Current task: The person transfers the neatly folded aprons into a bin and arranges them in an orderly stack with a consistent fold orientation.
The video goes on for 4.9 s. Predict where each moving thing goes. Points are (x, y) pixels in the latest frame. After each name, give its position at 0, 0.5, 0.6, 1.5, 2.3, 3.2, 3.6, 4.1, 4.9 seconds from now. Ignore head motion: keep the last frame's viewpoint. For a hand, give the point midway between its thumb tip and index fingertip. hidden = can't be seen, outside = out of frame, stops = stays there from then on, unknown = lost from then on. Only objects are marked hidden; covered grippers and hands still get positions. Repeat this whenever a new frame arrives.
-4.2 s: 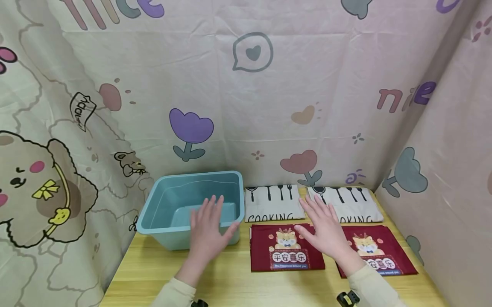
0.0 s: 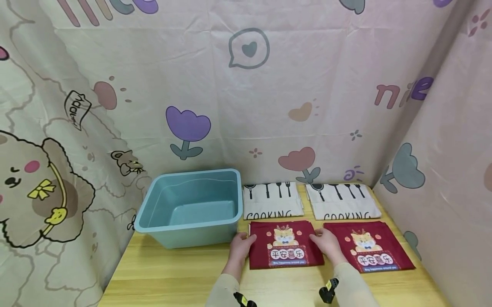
folded red apron with cartoon dog: (286, 245) (286, 245) (286, 245) (290, 241) (300, 231) (301, 215) (295, 209) (279, 205) (256, 206)
left hand: (245, 237) (245, 238) (245, 238) (250, 237) (256, 226) (253, 209) (246, 203) (230, 199) (207, 203)
right hand: (311, 236) (312, 238) (312, 238) (315, 232) (329, 222) (333, 206) (328, 199) (312, 194) (288, 198)

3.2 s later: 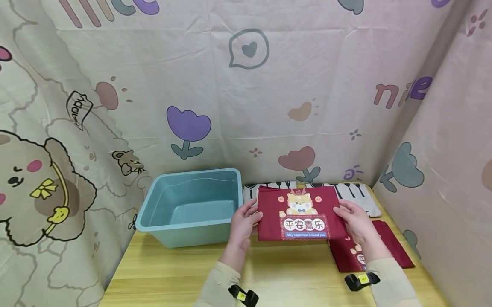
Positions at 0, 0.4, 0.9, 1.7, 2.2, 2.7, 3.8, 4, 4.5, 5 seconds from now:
folded red apron with cartoon dog: (301, 214) (295, 208) (279, 204) (257, 205) (243, 207) (230, 205) (207, 200) (204, 199) (198, 196) (196, 194)
left hand: (254, 208) (246, 202) (230, 198) (208, 202) (195, 203) (184, 200) (161, 197) (158, 197) (154, 193) (153, 191)
right hand: (333, 205) (328, 198) (312, 193) (289, 197) (274, 198) (262, 195) (237, 187) (234, 186) (228, 183) (225, 182)

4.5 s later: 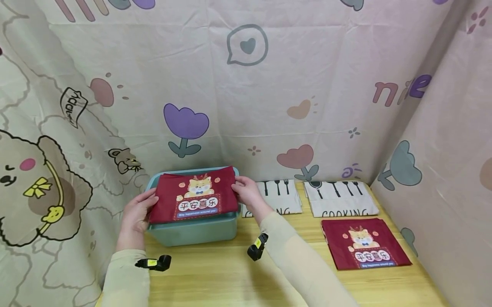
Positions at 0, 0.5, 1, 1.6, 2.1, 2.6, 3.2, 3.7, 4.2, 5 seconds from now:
folded red apron with cartoon dog: (195, 195) (195, 193) (193, 192) (193, 192) (205, 214) stops
left hand: (151, 191) (151, 189) (148, 191) (146, 190) (141, 192) (147, 194) (160, 197) (171, 198) (188, 201) (211, 206)
right hand: (226, 182) (223, 180) (221, 180) (220, 179) (227, 173) (232, 178) (241, 185) (248, 189) (263, 197) (293, 211)

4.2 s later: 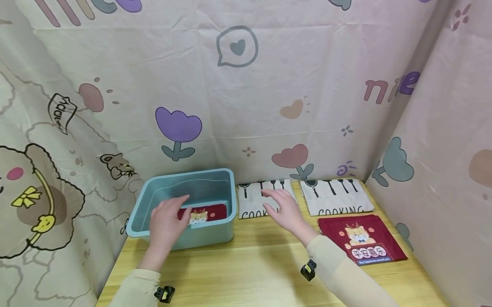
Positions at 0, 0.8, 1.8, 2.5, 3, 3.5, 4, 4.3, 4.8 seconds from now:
left hand: (182, 204) (206, 209) (226, 205) (238, 209) (248, 216) (254, 224) (264, 231) (271, 235) (274, 238)
right hand: (258, 198) (288, 211) (327, 219) (348, 226) (359, 228) (371, 232) (380, 232) (381, 232) (379, 238)

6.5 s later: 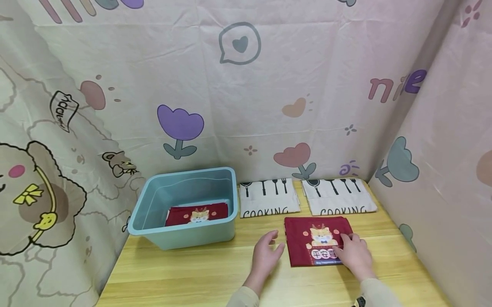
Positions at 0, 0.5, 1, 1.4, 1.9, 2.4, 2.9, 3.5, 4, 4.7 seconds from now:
right hand: (337, 245) (328, 244) (337, 234) (345, 232) (346, 233) (346, 234) (343, 237) stops

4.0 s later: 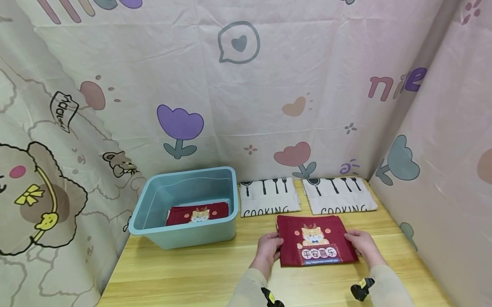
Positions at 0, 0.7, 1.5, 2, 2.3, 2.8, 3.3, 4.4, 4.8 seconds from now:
folded red apron with cartoon dog: (315, 240) (313, 240) (311, 231) (309, 227) (309, 225) (308, 218) (307, 213) (292, 203) (285, 201)
left hand: (277, 239) (275, 237) (271, 230) (269, 226) (267, 223) (265, 216) (262, 211) (244, 201) (237, 200)
right hand: (344, 236) (342, 235) (342, 228) (341, 224) (340, 221) (339, 215) (338, 209) (326, 197) (319, 195)

